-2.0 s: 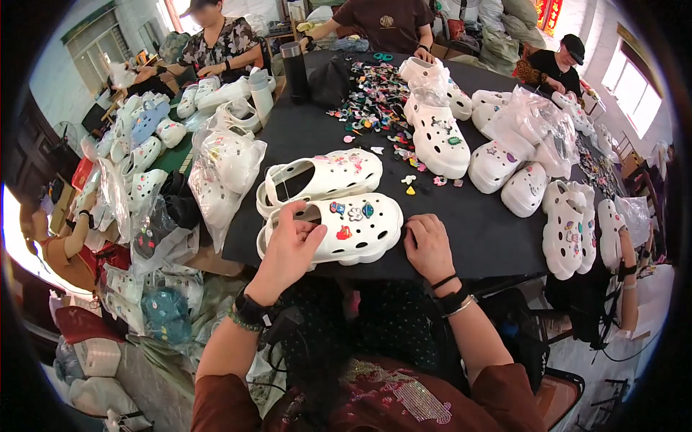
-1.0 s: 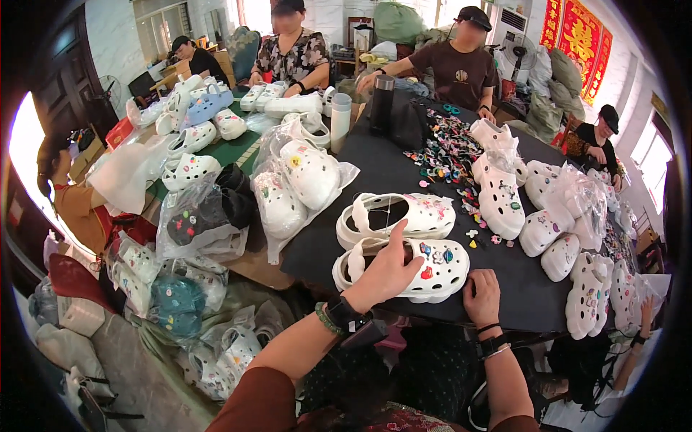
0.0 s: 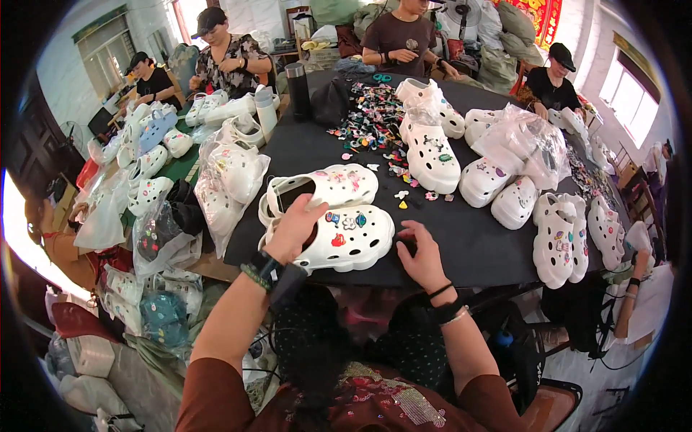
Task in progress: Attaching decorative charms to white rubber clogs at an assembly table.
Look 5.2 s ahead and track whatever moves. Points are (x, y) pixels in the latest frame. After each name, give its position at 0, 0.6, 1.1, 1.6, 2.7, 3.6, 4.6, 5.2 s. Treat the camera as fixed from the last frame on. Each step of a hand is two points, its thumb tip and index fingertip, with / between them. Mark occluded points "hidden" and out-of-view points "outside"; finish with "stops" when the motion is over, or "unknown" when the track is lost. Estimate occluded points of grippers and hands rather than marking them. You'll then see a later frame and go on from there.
small yellow charm: hidden hidden hidden hidden hidden (358, 217) (352, 247) (355, 249)
left hand: (327, 204)/(321, 198) (320, 214)/(321, 216) (318, 218)/(318, 217) (322, 214)/(321, 210) (322, 216)/(320, 210) (332, 229)/(312, 191) (337, 234)/(319, 193) (336, 235)/(325, 198)
right hand: (402, 246)/(405, 230) (466, 415)/(506, 404) (455, 401)/(499, 384) (463, 318)/(455, 312) (408, 181)/(407, 178) (364, 217)/(362, 211) (357, 252)/(362, 247) (366, 251)/(368, 205)

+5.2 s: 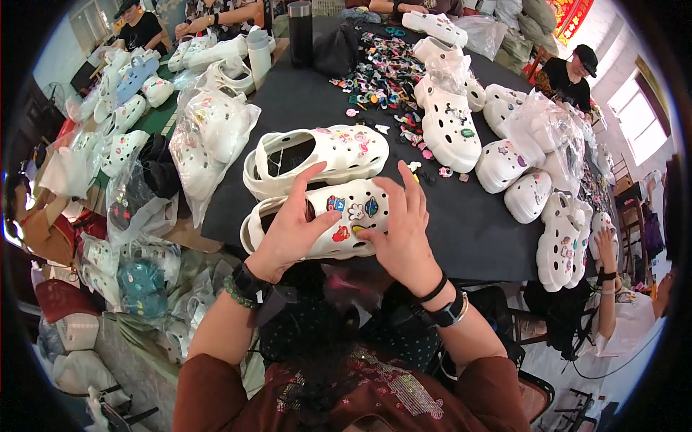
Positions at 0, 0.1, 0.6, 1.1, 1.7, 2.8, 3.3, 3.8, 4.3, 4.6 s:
left hand: (338, 214)/(327, 165) (339, 216)/(328, 166) (340, 218)/(337, 174) (337, 213)/(327, 165) (326, 217)/(295, 185) (344, 227)/(351, 216) (356, 229)/(355, 201) (349, 231)/(352, 204) stops
right hand: (371, 232)/(382, 181) (368, 233)/(384, 174) (359, 234)/(373, 170) (366, 235)/(364, 227) (373, 230)/(375, 227) (361, 229)/(380, 165) (364, 231)/(381, 166) (359, 239)/(372, 187) (359, 233)/(384, 177) (358, 237)/(388, 179)

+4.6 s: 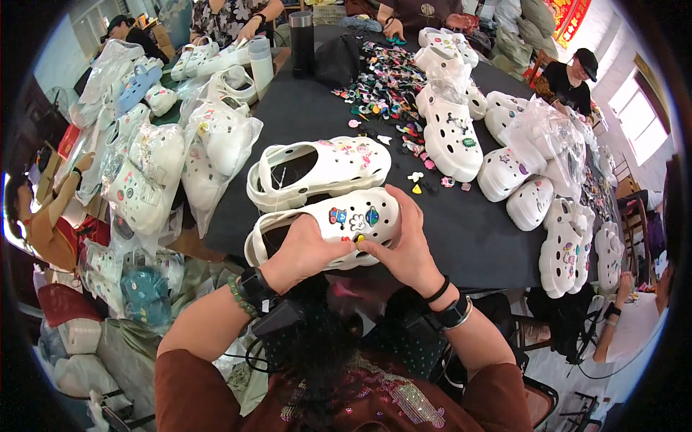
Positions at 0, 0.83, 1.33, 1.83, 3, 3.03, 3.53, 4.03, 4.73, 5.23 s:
left hand: (353, 245)/(354, 218) (349, 244)/(348, 219) (348, 248)/(350, 232) (351, 241)/(346, 218) stops

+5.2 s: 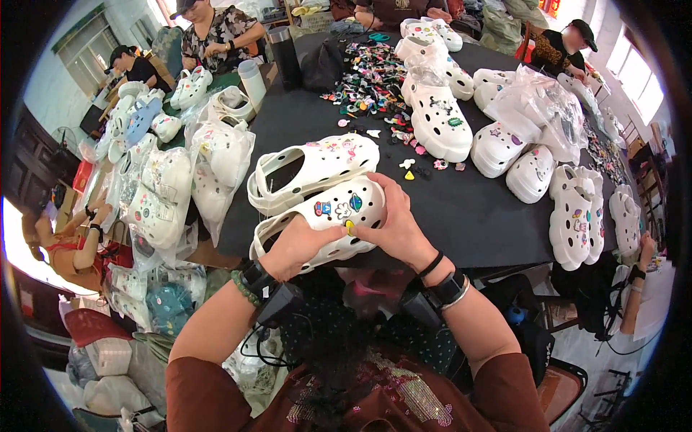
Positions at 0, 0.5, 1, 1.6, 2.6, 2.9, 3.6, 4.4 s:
white clog with planet and red charms: (321, 221) (321, 222) (325, 218) (330, 221) (327, 224) (305, 195) (180, 112) hidden
white clog with pink charms: (315, 170) (315, 170) (315, 170) (315, 170) (317, 167) (292, 131) (187, 85) hidden
small yellow charm: (349, 227) (350, 223) (351, 219) (416, 179) hidden hidden hidden hidden
clear plastic bag: (221, 171) (221, 171) (221, 171) (221, 171) (221, 171) (221, 171) (221, 171) (222, 154)
left hand: (345, 231)/(343, 209) (346, 228)/(343, 204) (344, 225)/(346, 203) (310, 227)/(305, 216) (281, 217)/(280, 200) (253, 183)/(248, 171) (160, 115)/(154, 120) (263, 163)/(231, 130)
right hand: (356, 233)/(372, 177) (356, 229)/(372, 181) (357, 232)/(358, 206) (414, 186)/(419, 174) (415, 203)/(417, 189) (419, 203)/(420, 188) (424, 214)/(421, 198) (424, 209)/(423, 193)

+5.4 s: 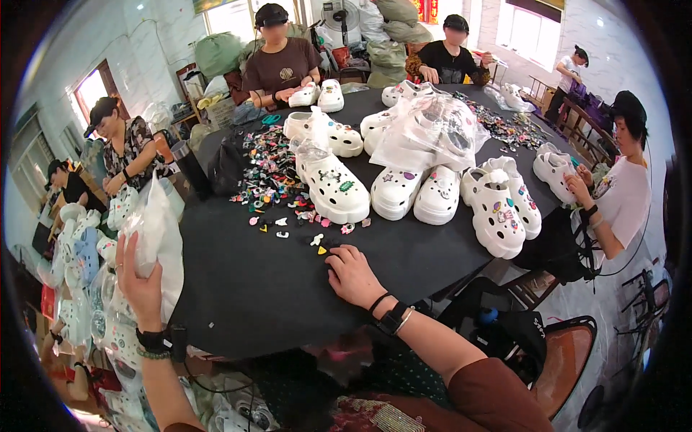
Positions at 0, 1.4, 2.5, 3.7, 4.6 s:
clear plastic bag: (154, 248) (216, 317) (253, 328) (243, 323) (166, 332)
white clog with yellow flower charm: (147, 243) (246, 325) (275, 352) (304, 353) (290, 300)
white clog with green and red charms: hidden (208, 298) (250, 291) (275, 280) (300, 247)
left hand: (152, 267)/(134, 237) (219, 362)/(229, 356) (212, 353)/(219, 347) (163, 343)/(167, 337) (191, 362)/(185, 349)
right hand: (331, 273)/(329, 260) (285, 268)/(291, 268) (320, 300)/(304, 295) (387, 291)/(360, 286) (346, 278)/(350, 268)

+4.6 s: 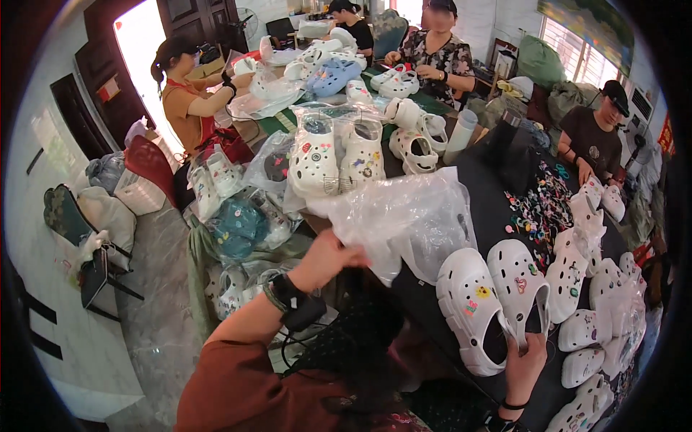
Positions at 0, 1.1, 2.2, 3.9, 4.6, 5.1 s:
clear plastic bag: (402, 221) (383, 83) hidden hidden hidden hidden
white clog with yellow flower charm: (472, 308) (463, 306) (450, 294) (443, 246) stops
white clog with green and red charms: (521, 289) (514, 293) (501, 301) (469, 300) (460, 297) (457, 296)
orange charm with black back: hidden hidden hidden (538, 312) (528, 314) (525, 326)
left hand: (362, 249)/(367, 235) (385, 170)/(385, 150) (427, 298)/(440, 239) (455, 303)/(454, 286) (466, 281)/(460, 294) (477, 295)/(473, 288)
right hand: (512, 342)/(522, 341) (498, 340)/(510, 340) (523, 336)/(535, 324) (476, 348)/(478, 338) (519, 315)/(529, 311) (518, 327)/(522, 322)

